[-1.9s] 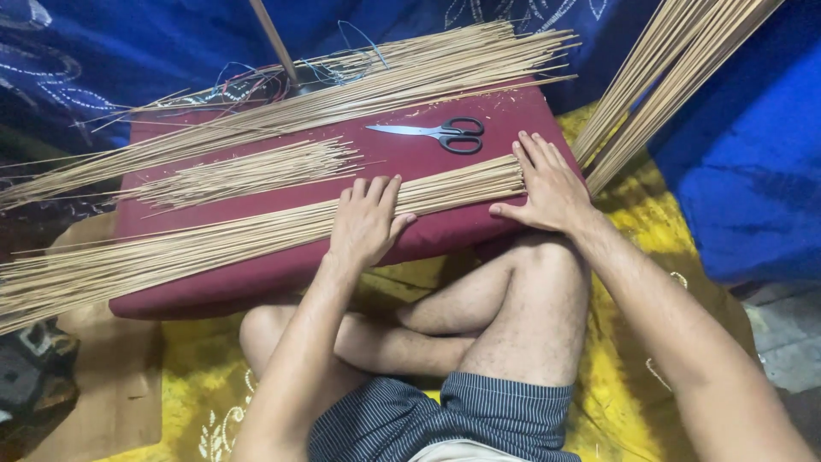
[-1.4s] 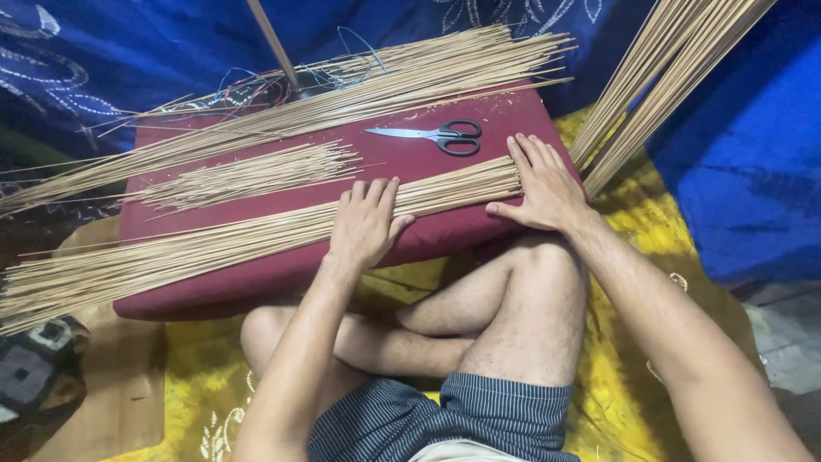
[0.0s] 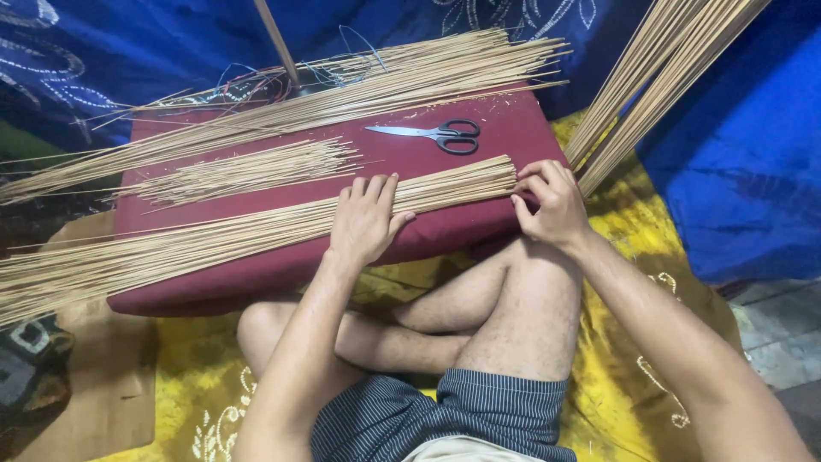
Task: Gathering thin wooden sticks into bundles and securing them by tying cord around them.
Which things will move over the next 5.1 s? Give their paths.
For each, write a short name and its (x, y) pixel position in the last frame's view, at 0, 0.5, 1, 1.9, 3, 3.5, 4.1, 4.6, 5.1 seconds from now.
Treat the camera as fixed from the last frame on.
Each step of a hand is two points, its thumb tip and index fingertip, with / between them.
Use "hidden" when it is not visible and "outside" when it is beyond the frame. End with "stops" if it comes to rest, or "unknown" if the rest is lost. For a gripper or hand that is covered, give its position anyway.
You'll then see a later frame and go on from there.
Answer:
right hand: (514, 197)/(517, 193) (511, 193)/(513, 190) (505, 191)/(506, 187) (505, 210)/(525, 171) (494, 231)/(520, 169) (493, 219)/(520, 163) (516, 184)/(517, 163) (512, 177)/(515, 173) (529, 166)/(531, 150)

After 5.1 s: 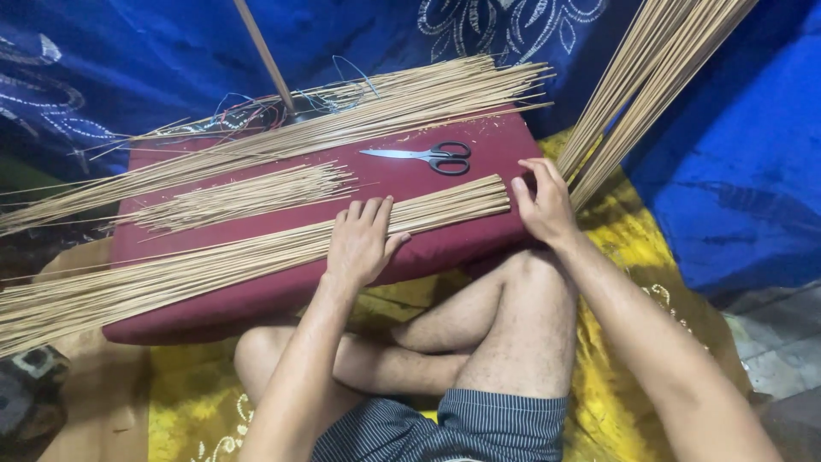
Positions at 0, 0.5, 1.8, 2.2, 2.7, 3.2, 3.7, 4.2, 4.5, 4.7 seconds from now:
left hand: (407, 237)/(389, 198) (406, 237)/(388, 199) (407, 238)/(389, 200) (406, 239)/(388, 200) (409, 240)/(386, 197) (409, 240)/(387, 196) (363, 231)/(349, 205) (361, 228)/(347, 206) (355, 227)/(347, 207) (334, 226)/(330, 208)
right hand: (516, 182)/(517, 167) (480, 222)/(503, 173) (484, 219)/(498, 165) (484, 219)/(496, 166) (483, 220)/(497, 166) (483, 221)/(500, 166) (484, 221)/(502, 162) (497, 215)/(513, 159) (508, 187)/(515, 151) (460, 175)/(466, 144)

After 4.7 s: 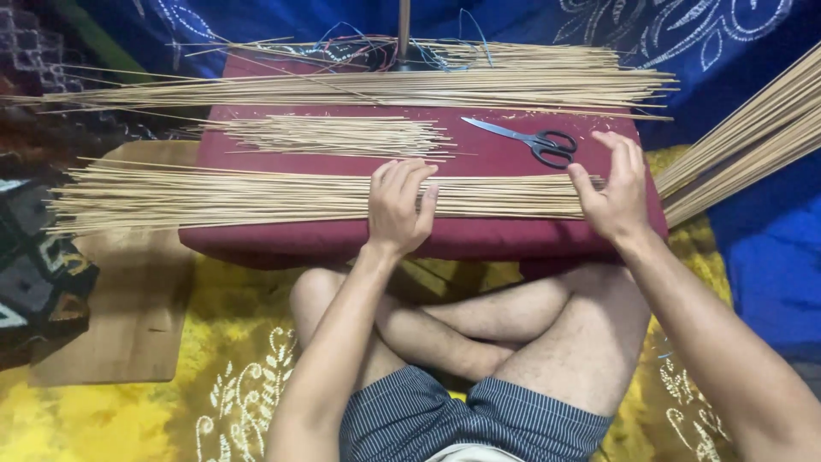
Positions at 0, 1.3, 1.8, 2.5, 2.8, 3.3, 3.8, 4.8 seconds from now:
black-handled scissors: (530, 140) (530, 140) (524, 142) (518, 146) (518, 146) (519, 151) stops
left hand: (437, 187)/(437, 168) (378, 183)/(376, 168) (379, 184)/(376, 172) (380, 184)/(379, 175) (381, 184)/(380, 173) (392, 129)/(390, 122) (398, 116)/(395, 109) (403, 98)/(402, 100)
right hand: (573, 169)/(592, 137) (431, 138)/(432, 134) (541, 145)/(545, 139) (522, 158)/(525, 146) (525, 154)/(525, 148) (525, 157)/(525, 151) (531, 162)/(526, 155) (529, 166)/(528, 152)

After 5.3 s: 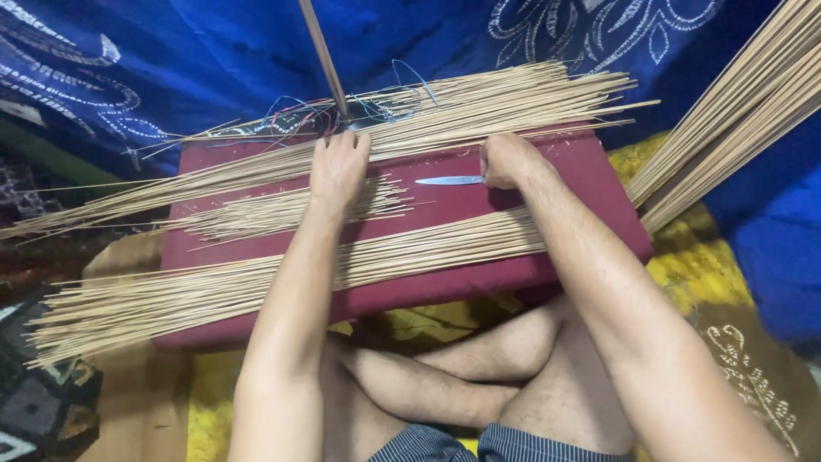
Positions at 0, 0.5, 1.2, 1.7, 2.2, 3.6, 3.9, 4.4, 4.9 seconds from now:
single long thin wooden stick: (344, 144) (355, 132) (347, 135) (338, 159) (340, 245) (297, 269) (291, 269) (300, 274) (296, 266)
left hand: (362, 151)/(360, 148) (389, 130)/(393, 126) (368, 126)/(367, 125) (385, 156)/(389, 151) (365, 248)/(371, 240) (419, 235)/(418, 237) (418, 235)/(413, 238) (423, 239)/(415, 242) (425, 236)/(423, 235)
right hand: (495, 182)/(488, 171) (493, 175)/(484, 172) (494, 174)/(484, 175) (483, 177)/(489, 167) (477, 222)/(474, 216) (564, 217)/(560, 217) (557, 221)/(557, 220) (566, 217)/(565, 214) (571, 199)/(582, 182)

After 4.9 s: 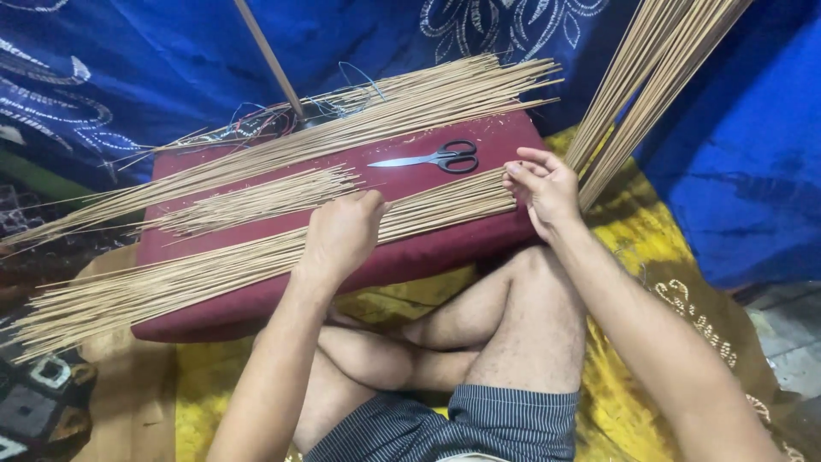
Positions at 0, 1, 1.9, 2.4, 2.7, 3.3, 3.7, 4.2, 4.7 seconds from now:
single long thin wooden stick: (263, 246) (259, 291) (265, 288) (288, 274) (322, 265) (388, 249) (437, 242) (492, 269) (504, 281)
left hand: (378, 210)/(376, 210) (381, 235)/(382, 249) (397, 244)/(400, 241) (375, 243)/(374, 245) (389, 247)/(388, 249) (373, 257)/(375, 255) (342, 263)/(347, 254) (373, 267)/(379, 263) (363, 269)/(373, 263)
right hand: (512, 169)/(522, 153) (507, 180)/(514, 167) (443, 235)/(436, 236) (443, 231)/(448, 230) (428, 241)/(424, 241) (421, 255)/(424, 250) (449, 246)/(447, 245) (415, 265)/(411, 265) (406, 272)/(402, 271)

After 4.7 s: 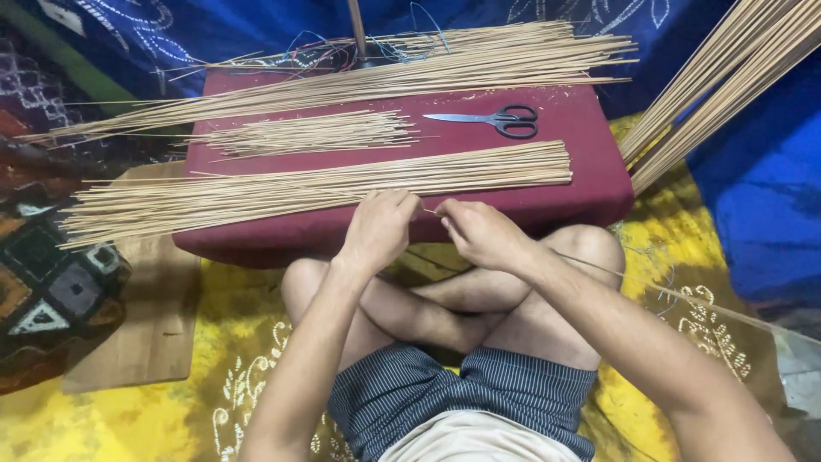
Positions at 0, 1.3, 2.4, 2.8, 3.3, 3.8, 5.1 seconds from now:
black-handled scissors: (491, 119) (491, 119) (477, 121) (448, 150) (433, 154) (421, 154) (413, 158)
single long thin wooden stick: (544, 249) (463, 217) (466, 224) stops
left hand: (402, 216)/(413, 211) (390, 159)/(401, 144) (407, 171)/(422, 163) stops
right hand: (448, 223)/(442, 223) (467, 216)/(456, 217) (501, 139)/(505, 122) (468, 173)/(490, 165) (461, 160)/(475, 145) (456, 157)/(463, 144) (449, 154)/(457, 143)

